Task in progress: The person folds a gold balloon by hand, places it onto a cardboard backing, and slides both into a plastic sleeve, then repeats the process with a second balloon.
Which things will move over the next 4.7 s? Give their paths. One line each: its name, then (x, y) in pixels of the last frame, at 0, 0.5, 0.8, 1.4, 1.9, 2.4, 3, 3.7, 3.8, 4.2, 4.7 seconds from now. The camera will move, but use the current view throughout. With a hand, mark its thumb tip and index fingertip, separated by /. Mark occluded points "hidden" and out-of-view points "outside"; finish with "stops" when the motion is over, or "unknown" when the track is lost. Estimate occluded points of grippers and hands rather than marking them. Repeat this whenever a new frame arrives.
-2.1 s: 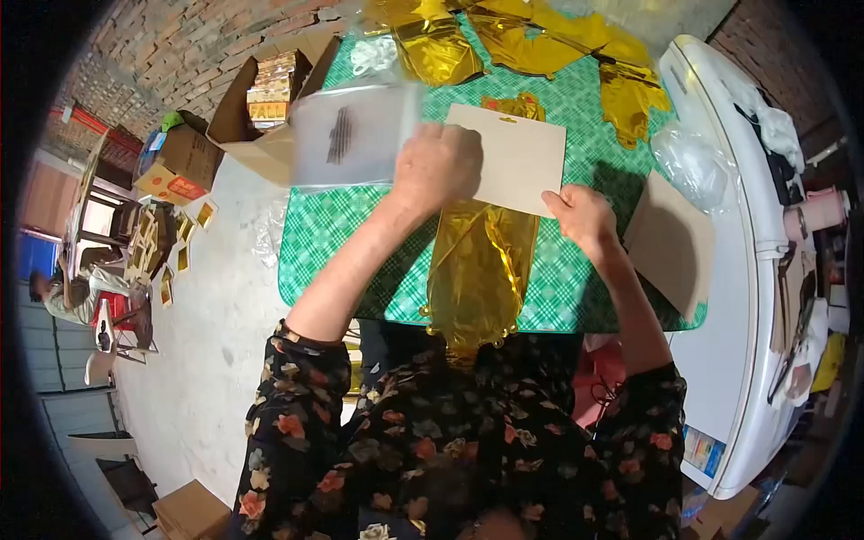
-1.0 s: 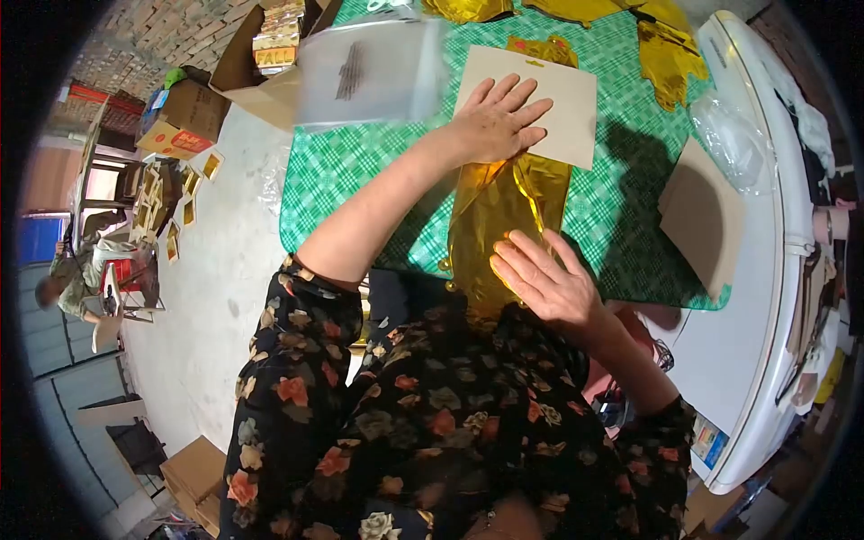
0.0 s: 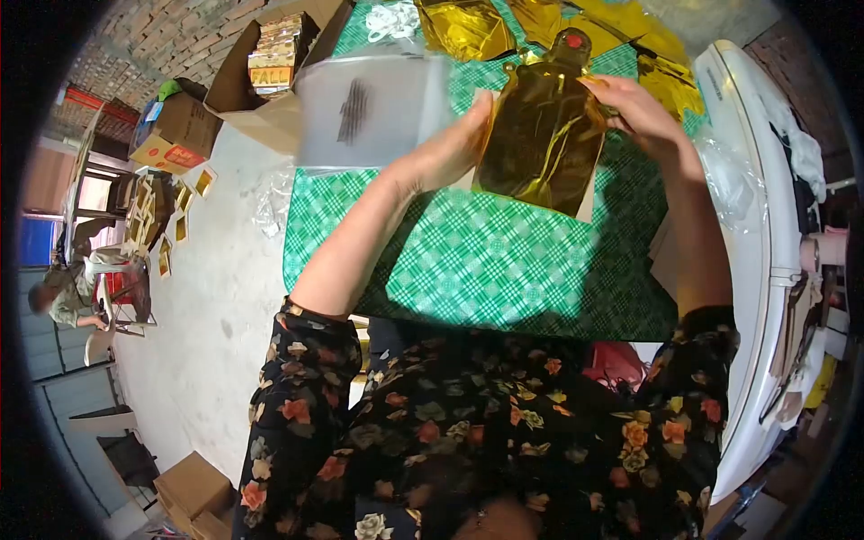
left hand: (494, 90)/(523, 106) (509, 118)/(520, 125) (520, 119)/(528, 128) (504, 108)/(520, 114) (502, 107)/(522, 115) (503, 99)/(518, 104) (498, 137)/(487, 123) (490, 172)/(474, 164) (489, 172)/(473, 164) (489, 167)/(472, 163) (495, 162)/(478, 157)
right hand: (583, 84)/(573, 95) (604, 125)/(582, 134) (575, 168)/(560, 159) (575, 227)/(590, 193) (585, 218)/(589, 193) (578, 211)/(592, 186) (568, 194)/(590, 171) (568, 186)/(587, 165) (567, 185)/(587, 165) (570, 183)/(590, 161) (566, 190)/(588, 161)

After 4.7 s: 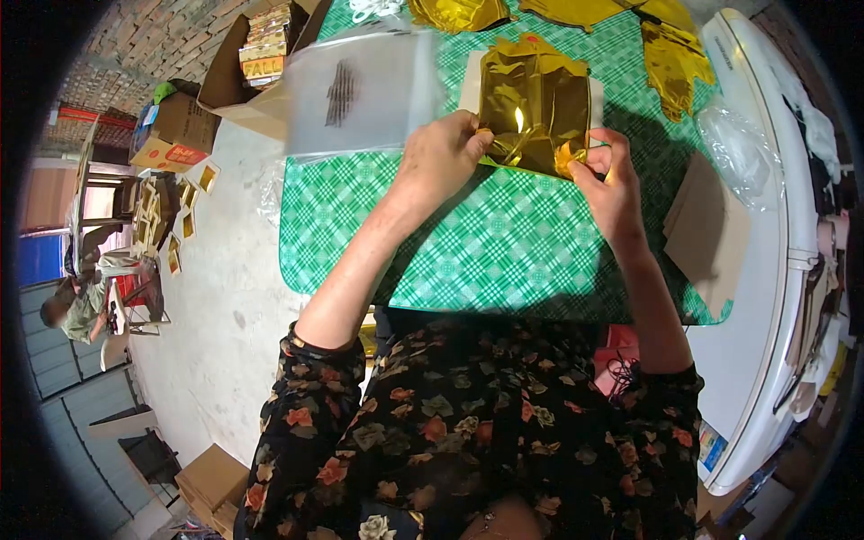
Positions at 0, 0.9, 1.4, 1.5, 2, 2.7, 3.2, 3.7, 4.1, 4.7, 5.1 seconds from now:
gold foil balloon: (535, 107) (536, 102) (533, 106) (535, 106) (536, 104) (537, 107) (536, 101) (538, 95) (533, 85) (533, 103) (529, 106)
left hand: (490, 136)/(473, 132) (489, 128)/(472, 126) (488, 128)/(472, 120) (489, 128)/(474, 120) (497, 129)/(486, 88) unknown
right hand: (571, 163)/(593, 132) (576, 154)/(592, 123) (573, 153)/(591, 133) (572, 153)/(590, 140) (570, 151)/(585, 136) (583, 146)/(597, 117) (538, 231)/(561, 166) (555, 191)/(562, 146) (504, 139)/(486, 96) (541, 45)/(543, 13) (549, 73)/(563, 64)

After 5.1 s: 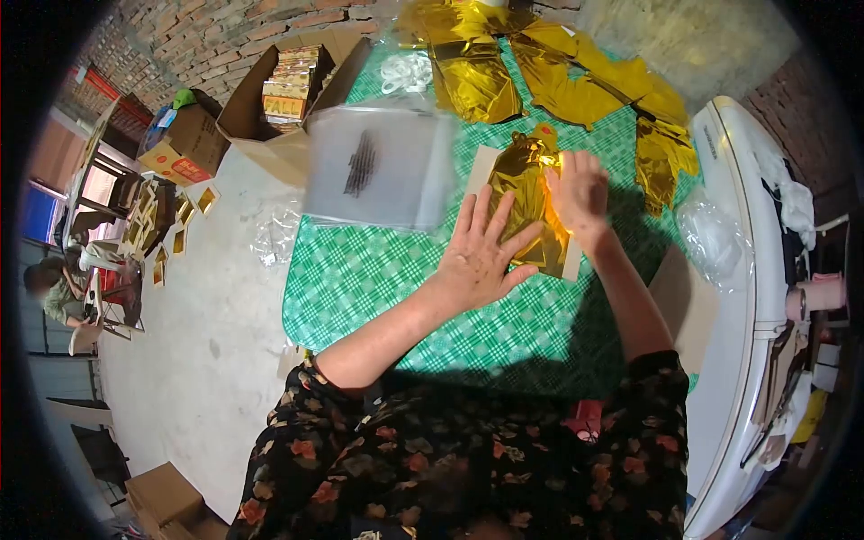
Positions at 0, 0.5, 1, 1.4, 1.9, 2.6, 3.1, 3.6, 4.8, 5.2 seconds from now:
gold foil balloon: (528, 202) (529, 214) (520, 286) (521, 287) (522, 287) (520, 296) (513, 297) (518, 298) (518, 290) (518, 286)
cardboard backing card: (525, 213) (525, 227) (512, 298) (512, 297) (514, 299) (514, 297) (508, 294) (509, 299) (510, 294) (512, 291)
left hand: (536, 269)/(541, 222) (533, 286)/(537, 235) (530, 341)/(536, 286) (532, 307)/(529, 250) (523, 301)/(526, 250) (550, 298)/(566, 245) (542, 283)/(560, 246) (544, 286)/(557, 245) (541, 284)/(559, 239) (534, 282)/(557, 236)
right hand: (549, 170)/(563, 163) (557, 173)/(557, 170) (545, 235)/(551, 234) (547, 232)/(551, 229) (510, 309)/(527, 256) (546, 282)/(558, 241) (541, 330)/(560, 281) (464, 399)/(470, 341) (568, 270)/(580, 236) (559, 235)/(562, 230)

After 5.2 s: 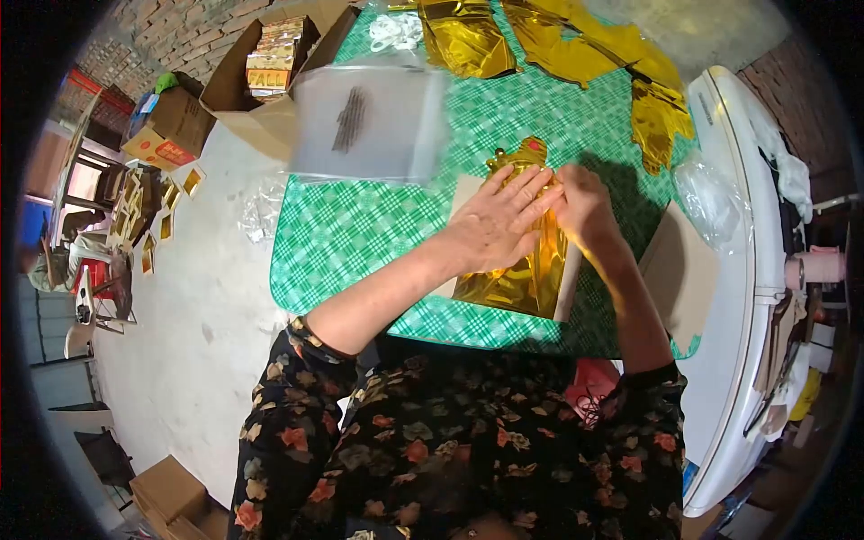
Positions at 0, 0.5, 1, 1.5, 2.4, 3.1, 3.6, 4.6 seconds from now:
gold foil balloon: (517, 240) (519, 243) (523, 225) (595, 220) (523, 289) (529, 294) (531, 296) (526, 300)
cardboard backing card: (510, 246) (513, 245) (517, 235) (574, 223) (520, 278) stops
left hand: (533, 235)/(557, 187) (534, 234)/(554, 180) (533, 173)/(501, 95) (522, 209)/(546, 201) (532, 247)/(557, 208) (539, 268)/(564, 229) (540, 268)/(563, 229) (541, 276)/(566, 238)
right hand: (558, 189)/(560, 184) (554, 180)/(559, 177) (565, 173)/(576, 168) (623, 240)/(637, 233) (536, 345)/(538, 335) (559, 338)/(579, 301) (554, 337)/(583, 285) (556, 322)/(566, 274)

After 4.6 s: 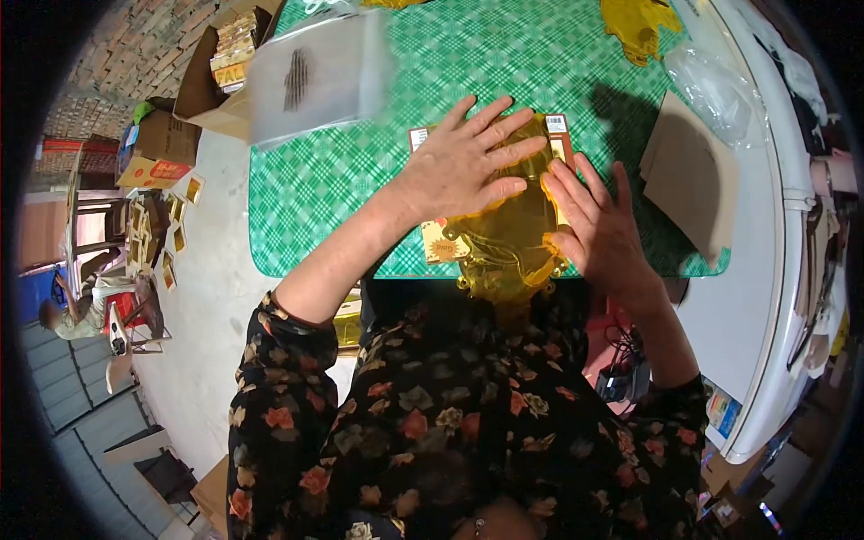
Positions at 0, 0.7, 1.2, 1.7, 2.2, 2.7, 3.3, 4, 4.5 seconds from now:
cardboard backing card: (493, 189) (492, 195) (493, 203) (494, 223) (493, 226) (591, 329) (675, 132) (510, 85) (480, 101)
right hand: (553, 238)/(552, 180) (555, 282)/(566, 228) (556, 286)/(562, 273) (565, 280)/(563, 272) (556, 287)/(551, 276) (663, 352)/(667, 346) (744, 163)/(747, 153) (587, 47)/(581, 45) (570, 177)/(575, 173)

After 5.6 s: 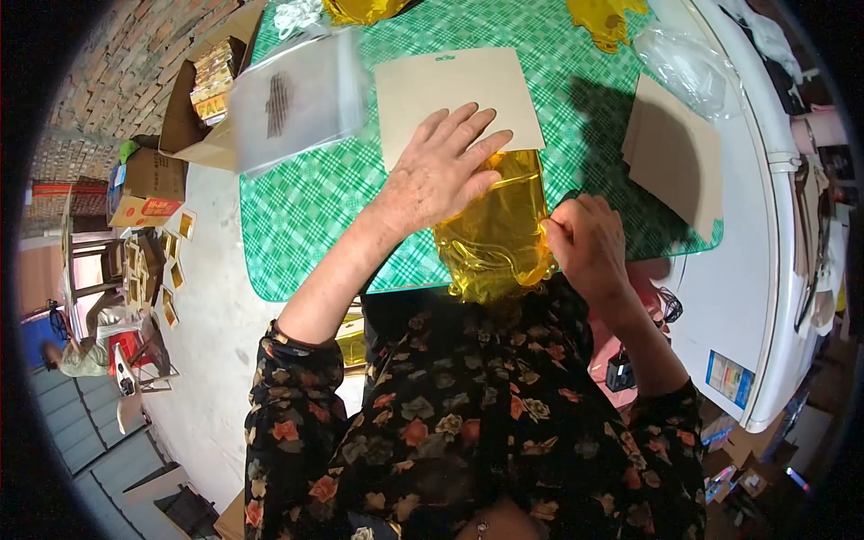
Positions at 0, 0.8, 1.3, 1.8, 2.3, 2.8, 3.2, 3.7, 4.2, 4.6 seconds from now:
gold foil balloon: (494, 216) (494, 217) (494, 218) (495, 218) (497, 219) (493, 218) (489, 217) (491, 232) (495, 245) (505, 251)
cardboard backing card: (456, 108) (456, 108) (456, 108) (456, 108) (456, 108) (460, 105) (457, 107) (459, 127) (464, 154) (467, 157)
right hand: (545, 225)/(558, 225) (541, 236)/(560, 234) (536, 238)/(551, 238) (541, 236)/(552, 236) (546, 232)/(559, 234) (514, 235)/(527, 180) (492, 260)/(508, 181) (489, 261)/(512, 176) (493, 260)/(512, 174) (544, 294)/(540, 230)

